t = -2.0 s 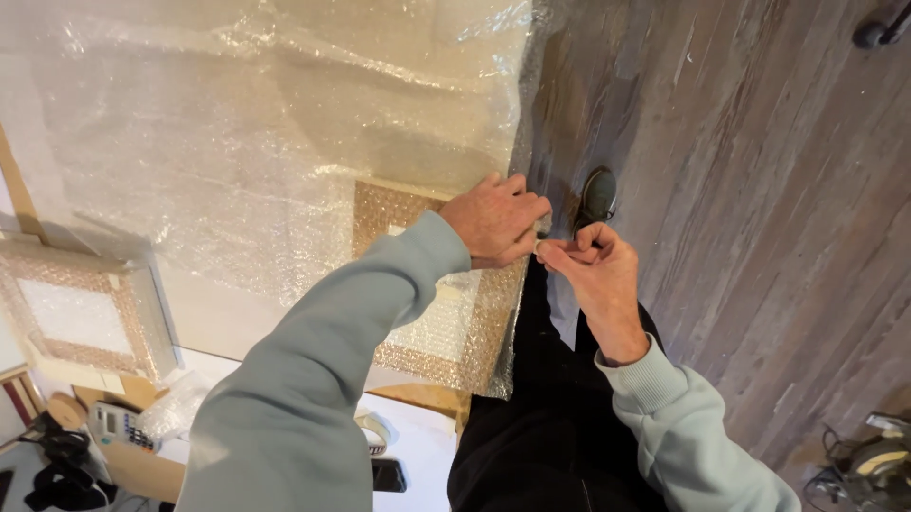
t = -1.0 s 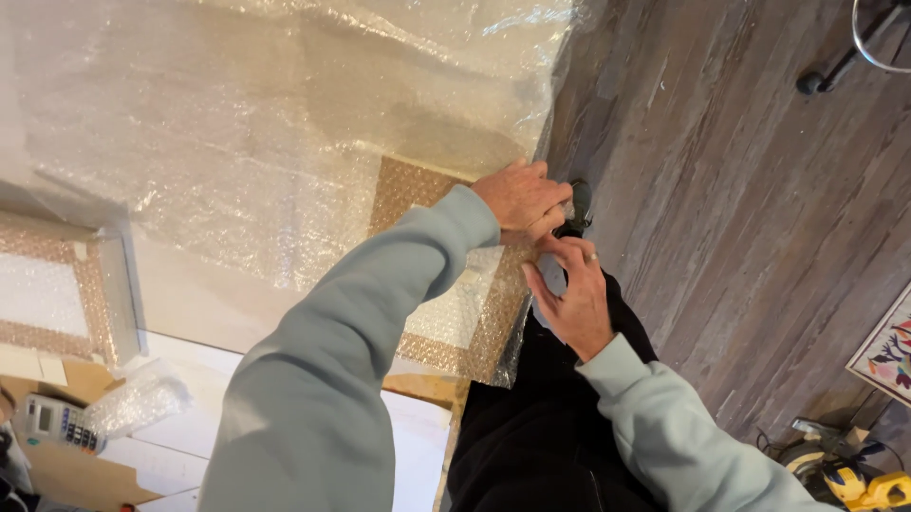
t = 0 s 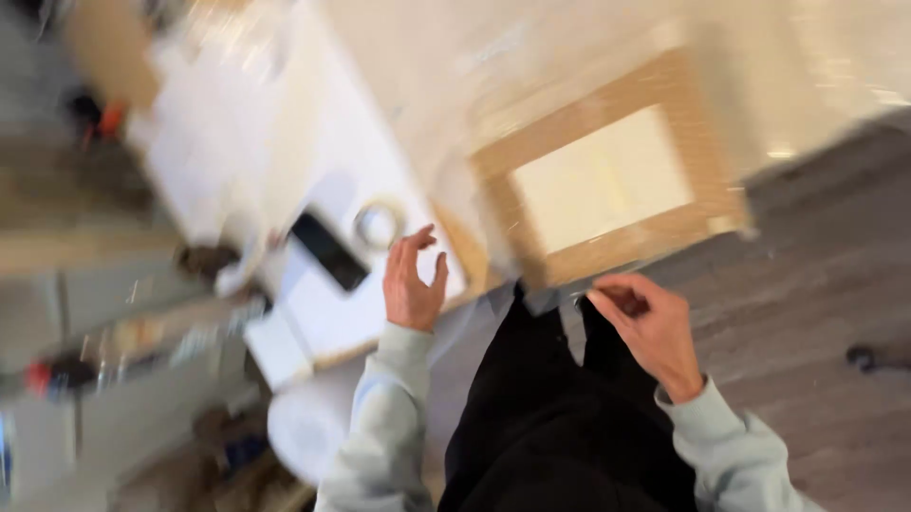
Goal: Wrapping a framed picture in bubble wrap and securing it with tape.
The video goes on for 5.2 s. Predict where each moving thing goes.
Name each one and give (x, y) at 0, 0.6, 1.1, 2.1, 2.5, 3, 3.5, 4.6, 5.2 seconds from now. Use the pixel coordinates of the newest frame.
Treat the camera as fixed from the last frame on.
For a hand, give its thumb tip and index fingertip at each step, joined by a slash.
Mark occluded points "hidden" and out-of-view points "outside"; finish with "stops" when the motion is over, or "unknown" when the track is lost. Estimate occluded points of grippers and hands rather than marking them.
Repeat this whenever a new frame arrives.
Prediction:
roll of masking tape: (379, 225) (375, 259) (368, 288) (389, 310) (394, 314) (382, 250) (395, 239) stops
short strip of masking tape: hidden hidden (400, 291) (396, 307) (414, 312) hidden hidden hidden hidden
left hand: (442, 258)/(431, 227) (382, 288)/(376, 272) (372, 314)/(378, 275) (396, 313)/(402, 304) (407, 322)/(407, 317) (408, 258)/(408, 247) (508, 334)/(515, 320) (540, 312)/(548, 300) (533, 308)/(542, 289)
right hand: (600, 293)/(605, 281) (390, 261)/(377, 232) (422, 288)/(429, 274) (398, 315)/(393, 306) (415, 324)/(414, 299) (403, 374)/(399, 363) (571, 341)/(575, 330) (562, 319)/(561, 309) (554, 298)/(558, 301)

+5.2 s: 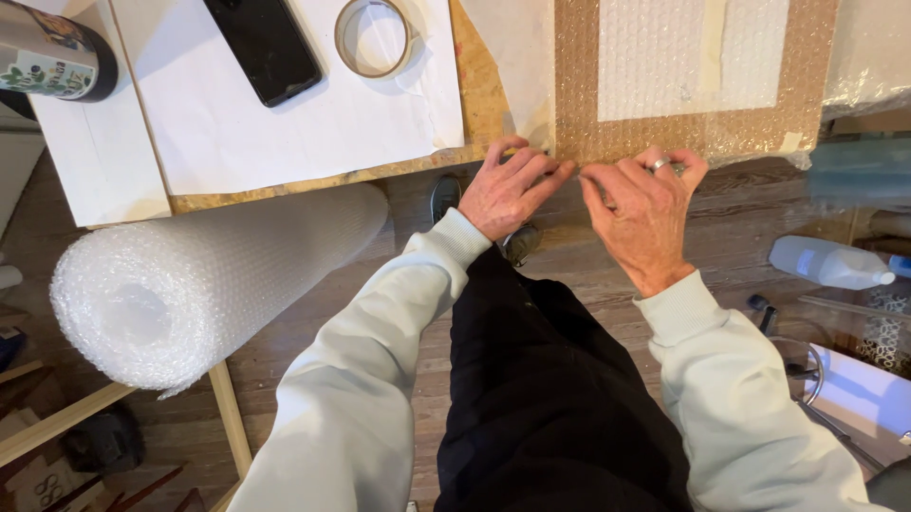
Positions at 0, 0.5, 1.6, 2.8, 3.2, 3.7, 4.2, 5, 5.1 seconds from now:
short strip of masking tape: hidden (643, 215) (575, 209) (658, 147) (663, 131) (716, 106) (735, 97) (567, 214) (563, 200)
left hand: (542, 188)/(570, 161) (562, 177)/(577, 160) (543, 162)/(540, 134) (574, 157)/(599, 144) (566, 172)/(624, 146) (565, 177)/(624, 164) (570, 177)/(631, 157) (577, 161)/(631, 158) (576, 160)/(627, 155)
right hand: (583, 176)/(590, 179) (630, 227)/(654, 186) (577, 238)/(577, 208) (666, 175)/(682, 146) (663, 159)/(688, 117) (678, 157)/(750, 85) (673, 159)/(775, 88) (574, 220)/(574, 210) (565, 219)/(563, 206)

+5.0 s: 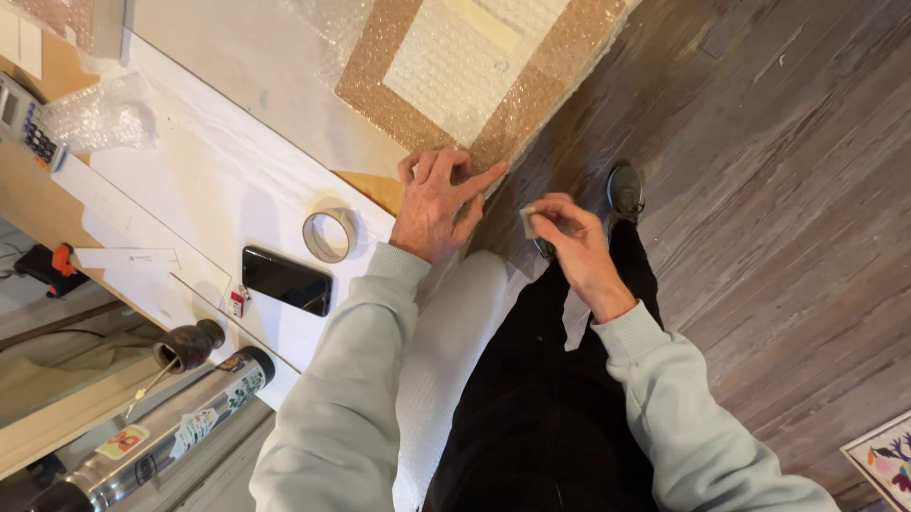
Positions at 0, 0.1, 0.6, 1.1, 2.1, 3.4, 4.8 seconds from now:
short strip of masking tape: (528, 220) (522, 210) (523, 227) (507, 217) (502, 207) stops
right hand: (538, 220)/(532, 213) (535, 222)/(527, 212) (528, 230)/(522, 225) (509, 225)/(530, 195) (506, 207)/(518, 191) (503, 207)/(513, 177) (514, 212)/(507, 217)

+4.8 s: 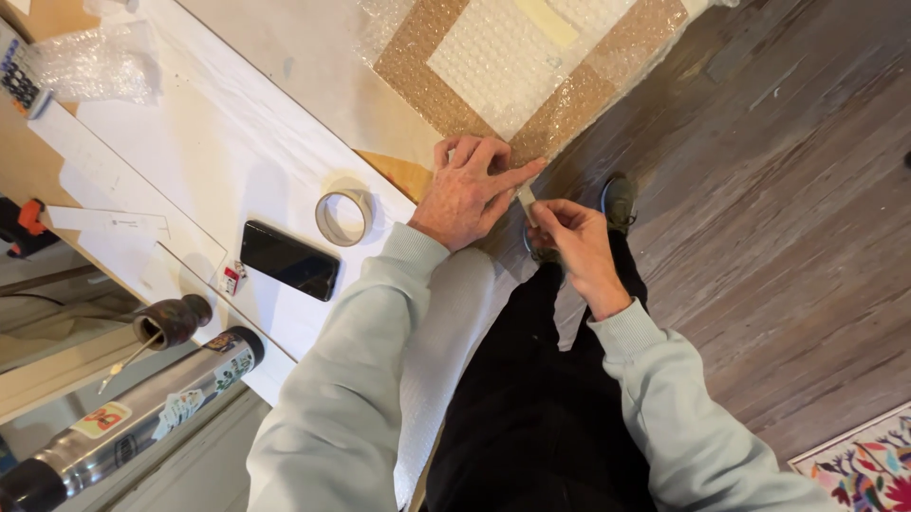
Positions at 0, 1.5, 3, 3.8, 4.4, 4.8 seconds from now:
short strip of masking tape: (528, 203) (538, 182) hidden hidden hidden hidden
left hand: (508, 192)/(541, 164) (512, 199)/(538, 161) (522, 188)/(541, 163) (581, 150)/(587, 105) (568, 152)/(565, 115) (374, 238)/(337, 221)
right hand: (538, 208)/(529, 213) (538, 180)/(527, 191) (567, 191)/(575, 200) (634, 107)/(622, 96) (621, 104)/(619, 92) (401, 220)/(382, 196)

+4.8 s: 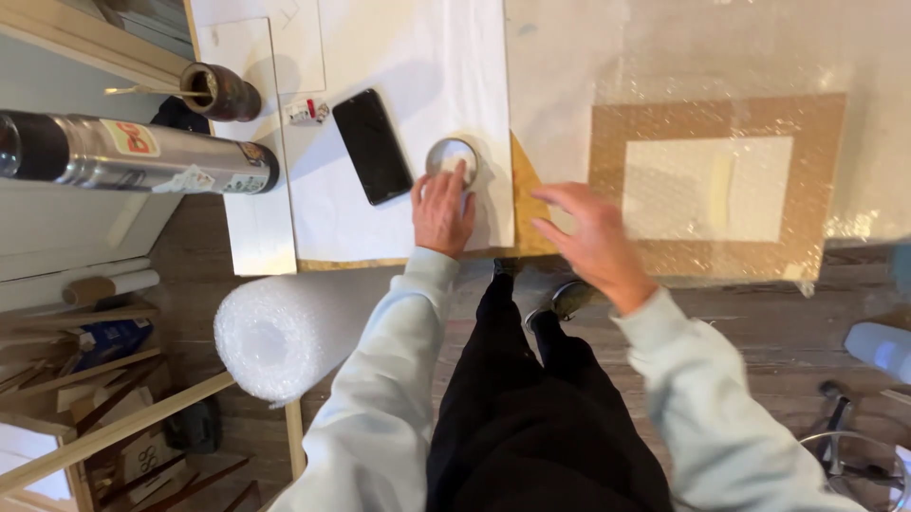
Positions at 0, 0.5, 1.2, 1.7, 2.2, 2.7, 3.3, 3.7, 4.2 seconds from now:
roll of masking tape: (451, 162) (439, 181) (467, 197) (425, 151) (428, 163) stops
short strip of masking tape: hidden hidden (502, 187) (435, 222) (596, 289) (724, 342) (710, 296) (701, 289) (699, 298)
left hand: (468, 198)/(461, 163) (448, 204)/(453, 163) (481, 192)/(487, 194) (460, 155)/(469, 134) (641, 356)/(659, 291) (662, 297)/(684, 273) (668, 289)/(684, 275) (679, 273)/(689, 259) (679, 276)/(682, 266)
right hand: (533, 221)/(536, 193) (475, 188)/(480, 171) (496, 199)/(505, 167) (452, 246)/(449, 222) (638, 356)/(655, 305) (733, 348)/(744, 338) (723, 312)/(727, 301) (710, 305)/(720, 294) (710, 307)/(717, 304)

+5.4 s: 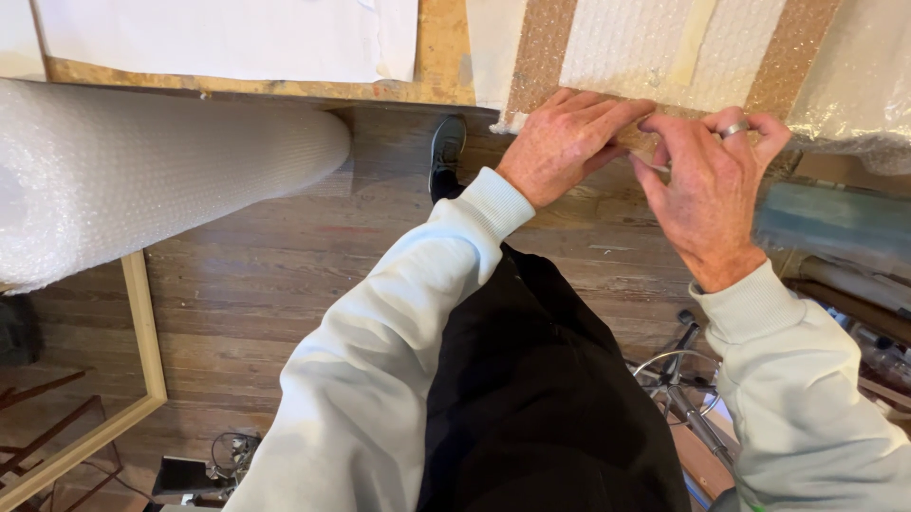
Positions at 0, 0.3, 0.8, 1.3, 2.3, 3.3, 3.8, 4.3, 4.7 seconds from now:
short strip of masking tape: (641, 156) (644, 147) (629, 151) (617, 189) (642, 171) (640, 148) (641, 148) (645, 145) (627, 165)
left hand: (622, 153)/(649, 102) (624, 151)/(650, 100) (623, 150)/(650, 103) (617, 154)/(620, 142) (618, 152)/(628, 132) (624, 151)/(637, 123) (614, 163)/(627, 144) stops
right hand: (637, 160)/(647, 131) (640, 157)/(659, 135) (637, 162)/(650, 159) (616, 213)/(612, 205) (637, 167)/(653, 131) (638, 163)/(655, 149) (653, 157)/(660, 148) (650, 149)/(660, 139) (631, 197)/(626, 185)

